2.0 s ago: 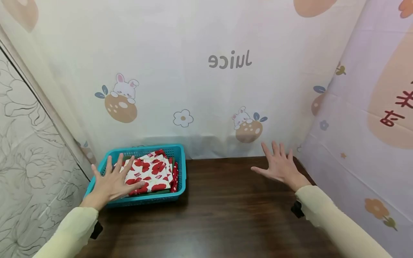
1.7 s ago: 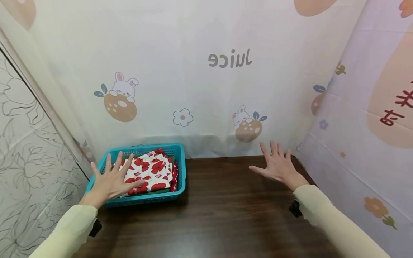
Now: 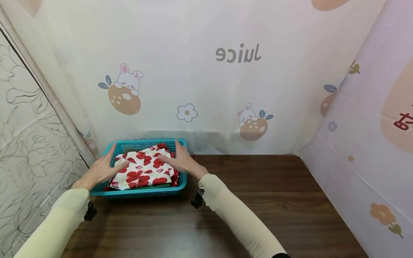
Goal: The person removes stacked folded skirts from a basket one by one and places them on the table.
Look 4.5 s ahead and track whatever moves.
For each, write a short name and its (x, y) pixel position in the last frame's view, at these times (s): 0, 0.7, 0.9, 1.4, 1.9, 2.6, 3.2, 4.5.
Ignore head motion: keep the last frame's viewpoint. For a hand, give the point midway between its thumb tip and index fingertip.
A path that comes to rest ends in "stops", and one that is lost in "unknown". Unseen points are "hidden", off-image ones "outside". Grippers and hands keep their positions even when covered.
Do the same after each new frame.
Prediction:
white skirt with red flowers: (143, 168) (141, 167) (141, 167) (143, 167) (145, 168) (162, 155) (211, 156) (262, 170)
left hand: (126, 152) (131, 163) (133, 161) (138, 166) (140, 171) (156, 156) (204, 155) (258, 171)
right hand: (174, 147) (167, 160) (166, 160) (163, 161) (164, 164) (183, 149) (231, 152) (280, 169)

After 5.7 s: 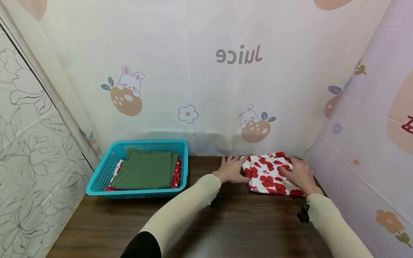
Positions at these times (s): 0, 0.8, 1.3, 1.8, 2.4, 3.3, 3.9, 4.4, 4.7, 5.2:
left hand: (256, 169) (200, 142) (171, 145) (146, 146) (129, 143) (134, 160) (135, 162) (141, 168) (146, 173) (148, 175)
right hand: (292, 164) (258, 145) (224, 144) (195, 144) (175, 141) (166, 168) (161, 172) (161, 173) (161, 170) (163, 170)

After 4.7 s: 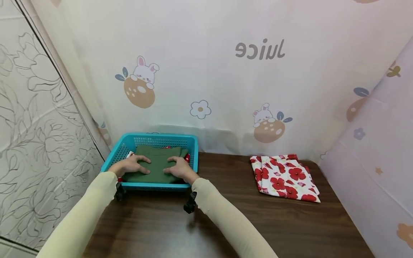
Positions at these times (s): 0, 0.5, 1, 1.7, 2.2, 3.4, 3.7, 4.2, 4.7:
olive green skirt: (156, 164) (158, 164) (165, 156) (216, 156) (231, 165) (229, 171) stops
left hand: (156, 168) (157, 169) (164, 157) (215, 154) (228, 160) (230, 161) (237, 149) (196, 138) (164, 144)
right hand: (171, 165) (173, 165) (184, 154) (235, 159) (247, 168) (251, 163) (252, 153) (222, 137) (196, 141)

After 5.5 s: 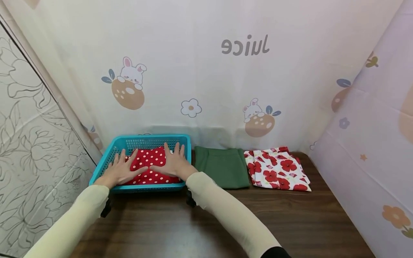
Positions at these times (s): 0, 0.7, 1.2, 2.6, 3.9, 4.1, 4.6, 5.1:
red skirt with white polka dots: (149, 166) (149, 166) (150, 165) (149, 166) (148, 165) (149, 165) (149, 164) (153, 155)
left hand: (146, 159) (141, 165) (138, 166) (139, 166) (142, 170) (142, 173) (142, 169) (145, 158)
right hand: (164, 155) (166, 168) (171, 169) (167, 167) (164, 169) (165, 172) (166, 165) (175, 153)

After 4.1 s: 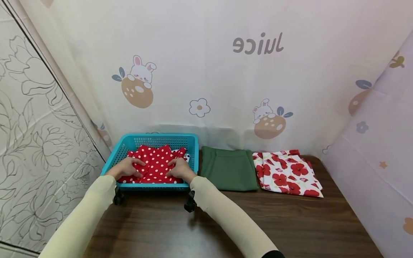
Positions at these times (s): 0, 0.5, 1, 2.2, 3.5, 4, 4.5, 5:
red skirt with white polka dots: (156, 164) (156, 164) (160, 154) (222, 162) (305, 226) (309, 226) (310, 226) (312, 228)
left hand: (149, 172) (149, 167) (153, 157) (211, 161) (288, 227) (295, 228) (291, 221) (280, 199)
right hand: (172, 171) (173, 164) (182, 153) (246, 162) (332, 232) (341, 234) (345, 231) (349, 210)

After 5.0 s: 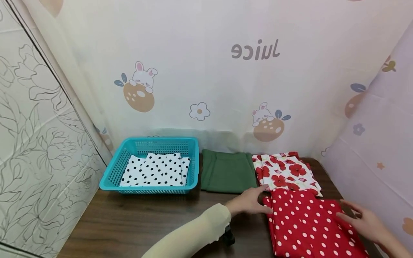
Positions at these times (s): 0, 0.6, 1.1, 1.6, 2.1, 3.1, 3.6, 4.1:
left hand: (278, 199) (265, 171) (230, 158) (185, 155) (166, 156) (155, 162) (149, 167) (142, 166)
right hand: (346, 208) (304, 175) (270, 160) (243, 156) (214, 148) (168, 164) (177, 168) (179, 170)

